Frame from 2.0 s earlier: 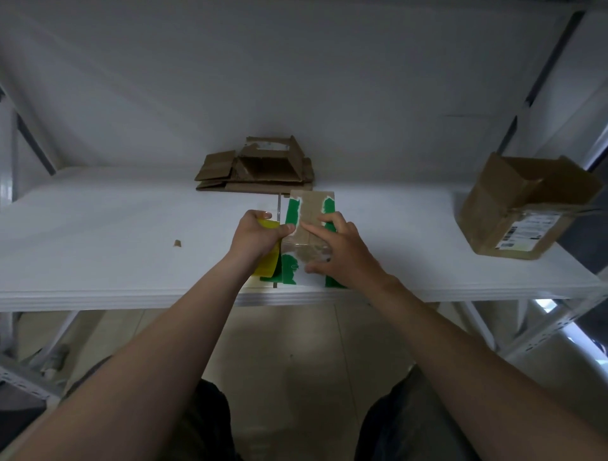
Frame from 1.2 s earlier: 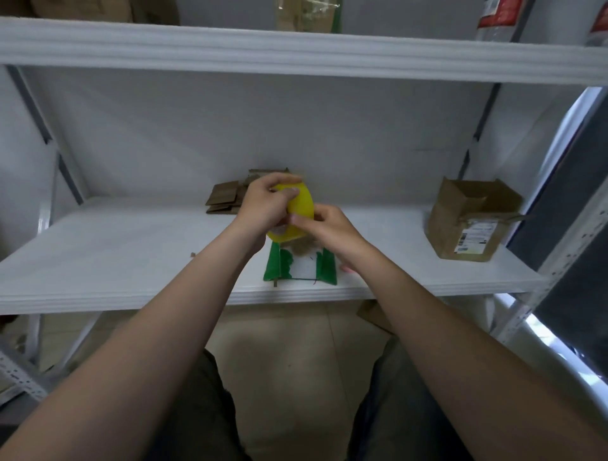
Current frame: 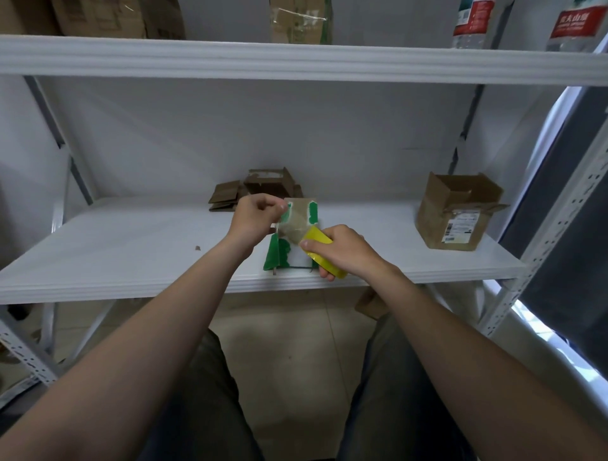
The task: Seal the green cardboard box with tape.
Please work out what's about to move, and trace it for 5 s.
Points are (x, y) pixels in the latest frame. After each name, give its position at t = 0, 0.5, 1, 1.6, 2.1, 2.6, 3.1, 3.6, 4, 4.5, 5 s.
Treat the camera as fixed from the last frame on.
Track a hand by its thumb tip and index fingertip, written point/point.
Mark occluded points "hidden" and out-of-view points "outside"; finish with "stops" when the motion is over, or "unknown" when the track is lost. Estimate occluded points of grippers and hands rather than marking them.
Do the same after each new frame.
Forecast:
green cardboard box: (295, 235) (295, 235) (295, 235) (295, 235) (297, 180) (303, 176) (309, 179) (304, 180) stops
yellow tape roll: (324, 252) (331, 235) (341, 230) (327, 230) (324, 225) (324, 224) (324, 225) (323, 225) (327, 227) (326, 227) (320, 227)
left hand: (283, 205)/(286, 207) (272, 212)/(274, 212) (265, 219)/(265, 219) (269, 219)/(270, 218) (279, 215)/(270, 211) (274, 210)/(279, 209) (308, 212)/(274, 207) (282, 207)/(285, 215) (286, 221)/(288, 214) (284, 225)/(286, 213) (313, 222)/(285, 216)
right hand: (302, 240)/(312, 254) (320, 235)/(337, 242) (334, 211)/(349, 230) (332, 219)/(339, 227) (327, 210)/(335, 226) (329, 205)/(335, 223) (328, 204)/(333, 223) (327, 205)/(332, 223) (330, 205)/(335, 224) (329, 205)/(333, 223) (321, 207)/(327, 224)

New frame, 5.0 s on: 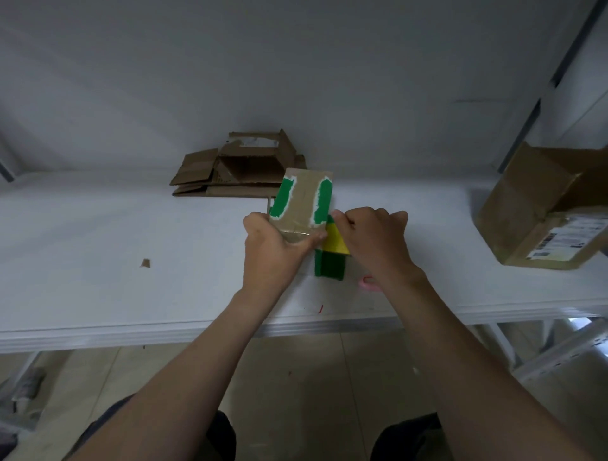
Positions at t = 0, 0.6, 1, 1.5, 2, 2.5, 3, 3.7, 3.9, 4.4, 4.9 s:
green cardboard box: (303, 219) (303, 225) (300, 219) (302, 215) (300, 213) (300, 214) (300, 213) (279, 203) (269, 209) (296, 213) (303, 225)
yellow tape roll: (335, 239) (338, 236) (327, 234) (338, 235) (331, 231) (341, 230) (332, 227) (299, 283) (262, 310) (263, 253) (273, 241)
left hand: (325, 234)/(277, 219) (270, 230)/(279, 230) (314, 226)/(250, 210) (318, 229)/(295, 207) (315, 230)/(292, 206) (314, 230)/(291, 208) (315, 237)/(290, 208) (289, 236)/(279, 123) (273, 248)/(283, 137) (287, 187)/(259, 175) (286, 236)/(288, 204)
right hand: (339, 205)/(348, 233) (346, 202)/(350, 230) (333, 209)/(342, 232) (328, 229)/(335, 228) (316, 224)/(322, 214) (334, 227)/(338, 216) (318, 227)/(326, 221) (287, 232)/(314, 141) (268, 255)/(282, 111) (301, 199)/(316, 158) (318, 217)/(322, 183)

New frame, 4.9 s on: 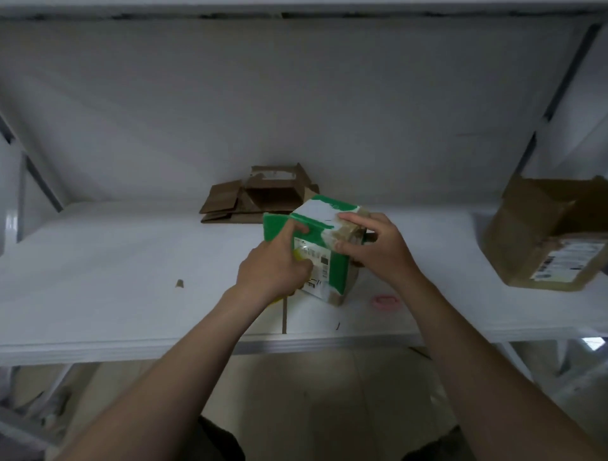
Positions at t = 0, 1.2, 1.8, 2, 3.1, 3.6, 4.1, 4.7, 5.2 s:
green cardboard box: (321, 249) (317, 237) (316, 237) (317, 238) (315, 237) (312, 236) (317, 239) (315, 237) (315, 231)
yellow tape roll: (296, 263) (305, 280) (306, 283) (307, 282) (301, 279) (300, 263) (285, 286) (284, 290) (283, 279)
small pink box cutter: (387, 302) (369, 256) (367, 226) (376, 216) (338, 238) (338, 260) (380, 260) (379, 300) (379, 300)
left hand: (308, 259)/(309, 232) (317, 251)/(314, 202) (320, 250)/(314, 202) (320, 249)/(313, 202) (317, 235)/(312, 242) (305, 237)/(301, 241) (299, 243)/(295, 250) (294, 244)/(292, 252) (286, 239)/(288, 243)
right hand: (335, 243)/(338, 213) (365, 250)/(371, 250) (370, 224)/(361, 228) (376, 217)/(371, 212) (330, 235)/(339, 236) (332, 262)/(341, 261) (378, 259)/(381, 264) (323, 230)/(346, 189) (324, 270)/(347, 227)

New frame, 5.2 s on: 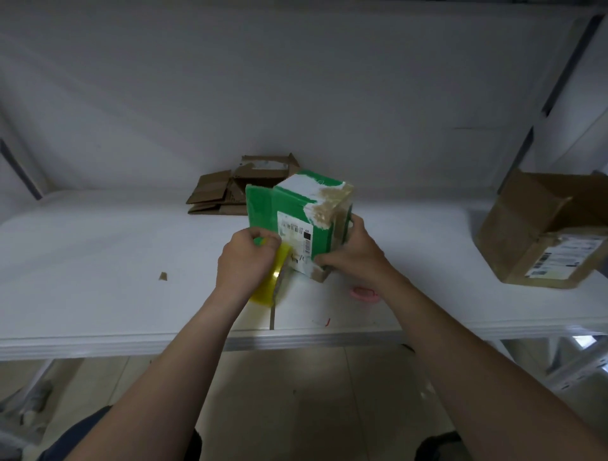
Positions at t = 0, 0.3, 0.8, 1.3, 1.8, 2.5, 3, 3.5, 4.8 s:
green cardboard box: (306, 223) (313, 191) (306, 257) (318, 261) (322, 269) (319, 262) stops
yellow tape roll: (271, 273) (257, 235) (259, 237) (273, 244) (280, 268) (325, 248) (386, 331) (397, 335) (437, 279)
left hand: (274, 230)/(277, 235) (262, 204)/(257, 196) (288, 223)/(261, 202) (302, 240)/(276, 216) (310, 250)/(282, 234) (332, 216)/(333, 189) (338, 263)/(308, 222) (353, 260)/(340, 236) (283, 254)/(258, 237)
right hand: (314, 263)/(339, 219) (314, 210)/(354, 187) (308, 232)/(316, 213) (323, 237)/(324, 218) (326, 250)/(329, 228) (326, 233)/(314, 227) (362, 285)/(376, 312) (376, 297)/(388, 323) (425, 229)/(454, 264)

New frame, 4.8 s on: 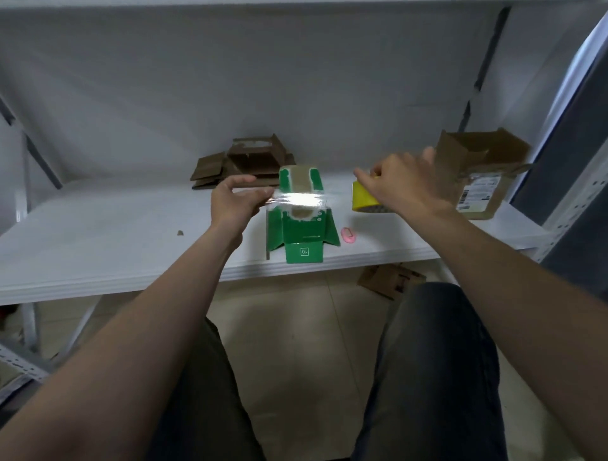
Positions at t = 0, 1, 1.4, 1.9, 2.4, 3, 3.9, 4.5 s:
green cardboard box: (302, 214) (302, 214) (301, 204) (304, 200) (305, 202) (304, 201) (302, 200) (304, 194)
yellow tape roll: (371, 197) (330, 197) stops
left hand: (272, 190)/(254, 180) (275, 191)/(274, 179) (276, 191)/(276, 191) (295, 176)/(277, 182) (314, 177)/(288, 190) (283, 178)/(280, 184) (283, 192)/(288, 195) (317, 187)/(297, 176)
right hand: (359, 163)/(382, 187) (323, 177)/(342, 194) (323, 175)/(340, 190) (326, 175)/(340, 194) (326, 172)/(337, 190) (326, 174)/(337, 192) (328, 176)/(340, 192) (324, 189)/(332, 195)

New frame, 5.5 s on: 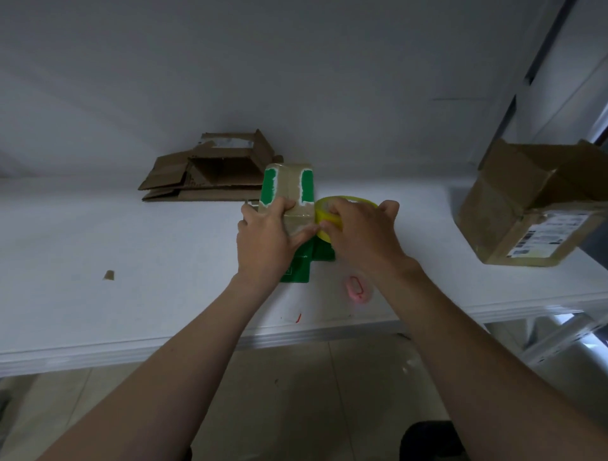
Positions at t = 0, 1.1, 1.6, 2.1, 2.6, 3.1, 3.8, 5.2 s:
green cardboard box: (291, 215) (294, 199) (255, 200) (284, 218) (280, 221) (282, 214) stops
yellow tape roll: (340, 217) (336, 228) (273, 269) (262, 248) (267, 254) (280, 255) (264, 271) (264, 273)
small pink box cutter: (357, 288) (357, 288) (357, 288) (357, 288) (357, 288) (357, 288) (344, 201) (356, 178)
left hand: (319, 225)/(288, 203) (318, 203)/(266, 149) (298, 200)/(285, 99) (284, 217)/(268, 186) (262, 233)/(265, 178) (274, 231)/(266, 172) stops
right hand: (326, 213)/(326, 207) (308, 196)/(337, 189) (272, 215)/(296, 83) (288, 217)/(305, 175) (289, 222)/(301, 175) (342, 276)/(362, 273) (340, 207)/(343, 202) (353, 192)/(352, 178)

